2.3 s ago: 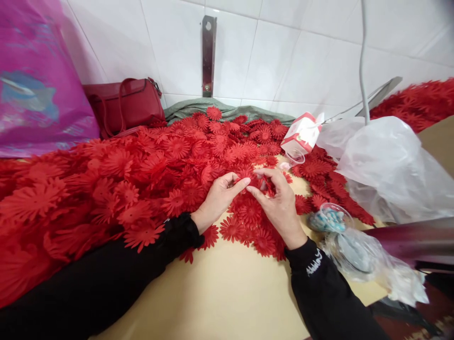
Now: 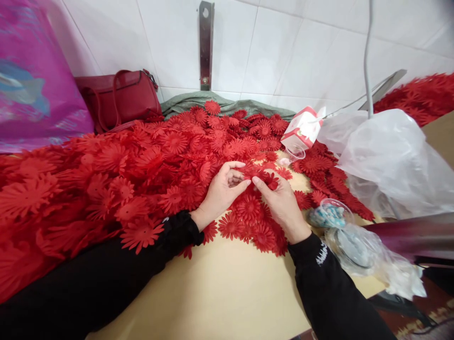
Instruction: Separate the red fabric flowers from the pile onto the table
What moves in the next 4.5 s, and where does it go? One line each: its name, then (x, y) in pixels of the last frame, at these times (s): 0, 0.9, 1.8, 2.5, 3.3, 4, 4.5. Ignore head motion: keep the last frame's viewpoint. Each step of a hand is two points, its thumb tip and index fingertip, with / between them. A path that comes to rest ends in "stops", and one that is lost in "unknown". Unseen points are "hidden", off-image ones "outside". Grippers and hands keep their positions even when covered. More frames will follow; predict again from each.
left hand: (251, 181)/(245, 168) (256, 185)/(255, 178) (251, 182)/(243, 166) (252, 182)/(252, 175) (248, 180)/(248, 181) (249, 182)/(248, 184) (248, 184)/(247, 185)
right hand: (254, 177)/(255, 179) (254, 176)/(261, 193) (254, 178)/(250, 177) (255, 175)/(259, 185) (254, 179)/(259, 190) (258, 176)/(261, 182) (262, 174)/(266, 183)

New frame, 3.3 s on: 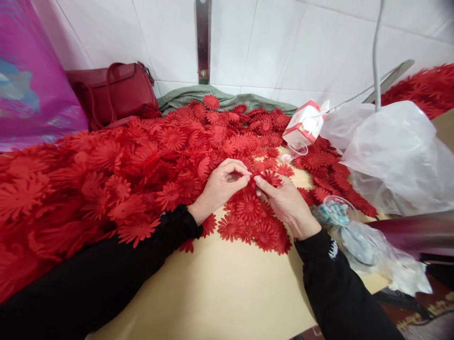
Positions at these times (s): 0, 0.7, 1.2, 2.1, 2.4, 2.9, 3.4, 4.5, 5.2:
red fabric flower: (271, 178) (271, 177) (269, 174) (282, 172) (272, 176) (278, 174) (277, 175) (342, 187) hidden
left hand: (249, 177)/(249, 178) (250, 180)/(249, 182) (249, 181)/(248, 183) (251, 171)/(249, 172) (257, 177)/(250, 173) (256, 171)/(245, 180) (256, 177)/(250, 168) (246, 169)/(244, 164) (251, 176)/(248, 165)
right hand: (255, 176)/(260, 187) (259, 173)/(262, 180) (264, 171)/(267, 180) (265, 167)/(261, 177) (257, 174)/(257, 174) (264, 169)/(262, 162) (263, 169)/(265, 181) (336, 182)/(323, 174) (314, 194)/(306, 183)

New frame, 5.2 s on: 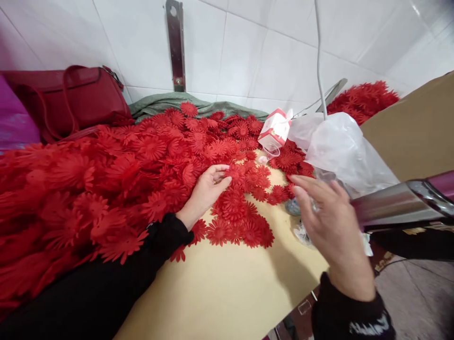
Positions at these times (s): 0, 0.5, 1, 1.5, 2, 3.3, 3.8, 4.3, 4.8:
left hand: (233, 179)/(230, 169) (232, 179)/(227, 167) (234, 180)/(228, 168) (235, 181)/(231, 170) (235, 180)/(232, 172) (233, 177)/(232, 178) (230, 181)/(231, 182) (231, 183)/(232, 183) (232, 176)/(232, 175)
right hand: (287, 190)/(280, 181) (246, 177)/(247, 164) (245, 170)/(247, 171) (247, 167)/(250, 175) (252, 165)/(257, 181) (240, 177)/(239, 180) (240, 178)/(240, 184) (240, 177)/(243, 182) (240, 177)/(240, 180)

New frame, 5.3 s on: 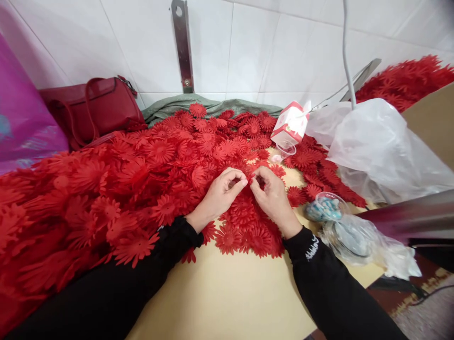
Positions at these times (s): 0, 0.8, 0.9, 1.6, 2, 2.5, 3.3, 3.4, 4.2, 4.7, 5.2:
bunch of red fabric flowers: (248, 230) (248, 230) (248, 230) (248, 230) (248, 230) (248, 230) (254, 231) (255, 232) (247, 206) hidden hidden
left hand: (247, 181)/(247, 185) (243, 178)/(242, 181) (234, 172)/(231, 171) (241, 180)/(247, 176) (246, 179)/(244, 173) (246, 179)/(244, 170) (231, 181)/(242, 171) (234, 181)/(245, 173) (237, 201)/(241, 203) (216, 202)/(227, 187) (220, 201)/(228, 204)
right hand: (253, 180)/(254, 184) (259, 168)/(259, 174) (260, 167)/(259, 174) (254, 194)/(260, 195) (258, 178)/(257, 175) (258, 184)/(264, 184) (274, 243)/(271, 216) (274, 242)/(268, 221) (255, 213)/(254, 204) (257, 192)/(248, 184) (280, 177)/(273, 172)

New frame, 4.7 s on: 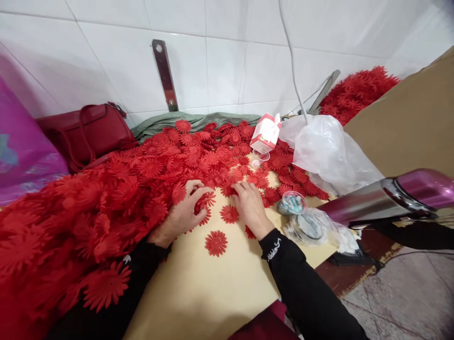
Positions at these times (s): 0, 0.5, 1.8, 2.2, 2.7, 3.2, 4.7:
red fabric flower: hidden hidden (215, 195) (218, 197) (218, 197) (220, 200) (251, 187)
left hand: (203, 207)/(212, 193) (206, 206)/(212, 208) (216, 200)/(215, 192) (216, 201)/(217, 194) (217, 203)/(216, 196) (213, 199)/(210, 201) (204, 187)/(197, 193)
right hand: (237, 195)/(231, 189) (253, 183)/(247, 179) (218, 201)/(219, 192) (222, 197)/(223, 196) (218, 198)/(224, 206) (216, 201)/(231, 208) (249, 184)/(253, 186)

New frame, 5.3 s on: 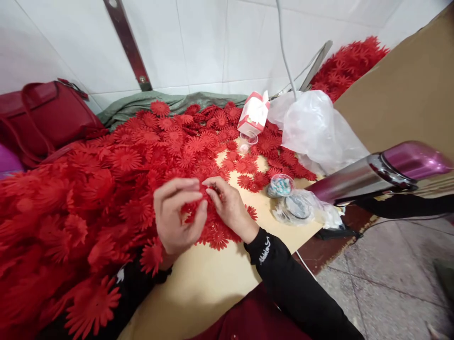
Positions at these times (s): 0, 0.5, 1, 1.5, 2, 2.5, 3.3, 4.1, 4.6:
red fabric flower: (204, 190) (240, 185) (224, 188) (232, 195) hidden hidden hidden hidden hidden
left hand: (204, 204)/(199, 195) (256, 259)/(265, 232) (218, 191)/(220, 187) (188, 169)/(184, 162) (115, 82)/(101, 48) (226, 151)/(225, 154) (217, 168)/(220, 166) (196, 174)/(204, 176) (255, 200)/(250, 204)
right hand: (208, 189)/(202, 186) (232, 186)/(234, 179) (221, 187)/(231, 182) (230, 190)/(233, 187) (216, 187)/(223, 168) (193, 199)/(189, 190) (229, 182)/(225, 172) (238, 162)/(238, 160) (254, 163)/(258, 151)

